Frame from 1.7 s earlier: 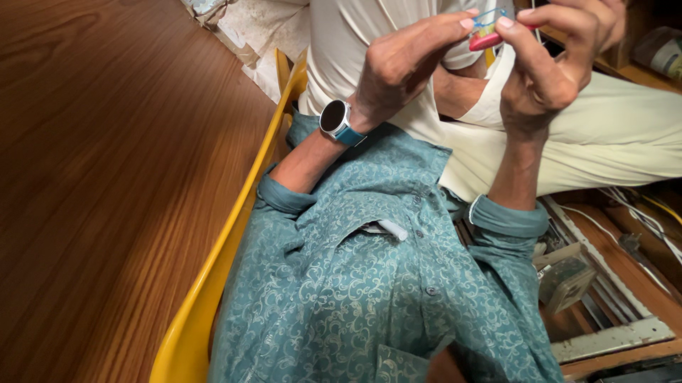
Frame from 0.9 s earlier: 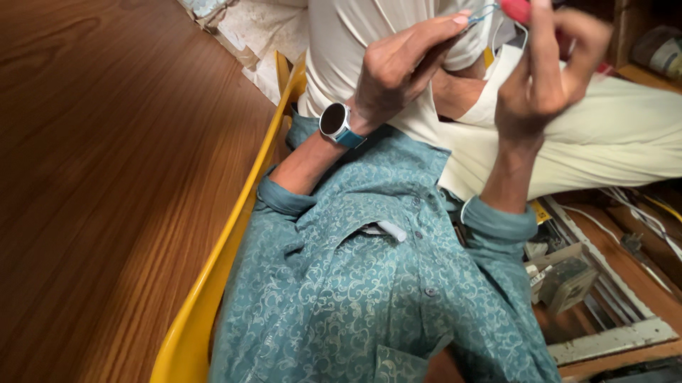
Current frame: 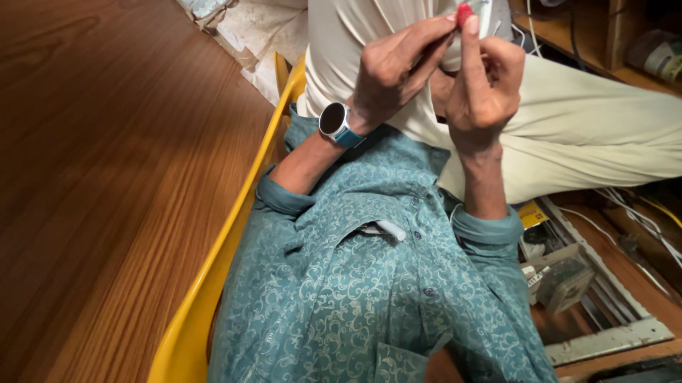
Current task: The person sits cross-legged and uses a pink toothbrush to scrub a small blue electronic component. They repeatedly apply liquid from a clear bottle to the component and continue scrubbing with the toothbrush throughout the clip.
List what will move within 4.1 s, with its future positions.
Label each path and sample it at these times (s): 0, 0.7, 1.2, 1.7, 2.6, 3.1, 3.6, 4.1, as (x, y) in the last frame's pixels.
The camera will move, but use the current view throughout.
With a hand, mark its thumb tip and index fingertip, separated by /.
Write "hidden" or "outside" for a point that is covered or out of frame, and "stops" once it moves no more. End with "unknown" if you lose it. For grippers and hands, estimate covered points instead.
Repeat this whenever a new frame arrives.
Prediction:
pink toothbrush: (465, 16) (588, 71) (573, 34) (488, 68) (502, 68) (483, 72) (483, 63) (508, 58)
small blue circuit board: (452, 30) (521, 53) (496, 46) (467, 23) (456, 23) (460, 21) (468, 23) (459, 22)
left hand: (446, 42)/(451, 17) (495, 53)/(512, 42) (473, 40)/(494, 29) (441, 25)/(459, 15) (437, 18)/(458, 11) stops
right hand: (472, 50)/(473, 17) (565, 62)/(573, 40) (544, 45)/(559, 14) (475, 59)/(475, 17) (484, 61)/(478, 14) (458, 63)/(463, 22) (454, 63)/(462, 17) (488, 52)/(486, 4)

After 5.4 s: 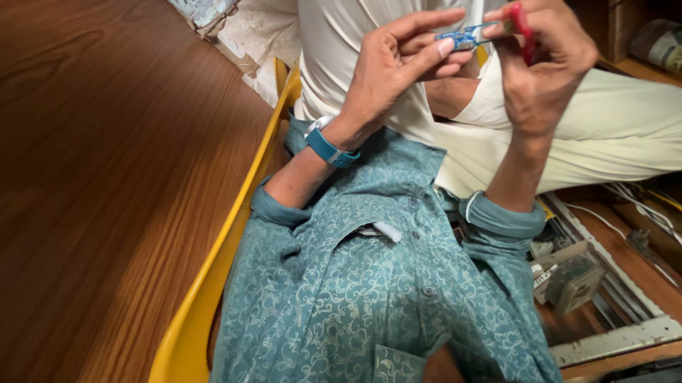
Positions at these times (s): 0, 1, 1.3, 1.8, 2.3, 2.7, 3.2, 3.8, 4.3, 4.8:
pink toothbrush: (529, 45) (475, 66) (492, 66) (544, 51) (528, 102) (533, 117) (543, 116) (544, 106) (587, 105) (619, 112)
small blue circuit board: (461, 39) (451, 19) (444, 30) (452, 21) (457, 85) (483, 106) (505, 113) (519, 88) (516, 88) (535, 65)
left hand: (445, 44)/(462, 16) (427, 28)/(446, 12) (432, 25)/(452, 13) (433, 28)/(451, 8) (447, 80)/(459, 77) (470, 104)/(482, 91) (517, 126)/(531, 112) (515, 99)/(530, 81) (513, 89)/(526, 73) (527, 64)/(540, 45)
right hand: (499, 30)/(498, 27) (488, 61)/(461, 25) (487, 60)/(463, 25) (530, 50)/(524, 6) (508, 96)/(508, 69) (510, 108)/(505, 83) (519, 105)/(509, 100) (524, 93)/(519, 83) (599, 110)/(620, 68) (616, 131)/(648, 95)

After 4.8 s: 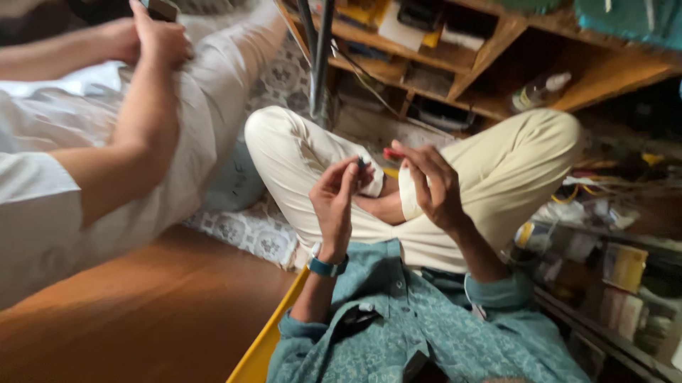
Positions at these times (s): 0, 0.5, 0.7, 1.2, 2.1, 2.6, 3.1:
pink toothbrush: (400, 156) (388, 153) (391, 162) (413, 118) (450, 203) hidden hidden
small blue circuit board: (361, 165) (353, 159) (360, 164) (359, 161) (418, 180) hidden hidden
left hand: (352, 168)/(358, 158) (343, 168)/(350, 152) (350, 172)/(356, 158) (343, 169)/(355, 158) (406, 178)/(419, 167) (397, 176)/(407, 165) (403, 185)/(406, 168)
right hand: (413, 162)/(400, 144) (406, 165)/(384, 148) (390, 171)/(365, 156) (418, 144)/(403, 126) (441, 199)/(445, 182) unknown

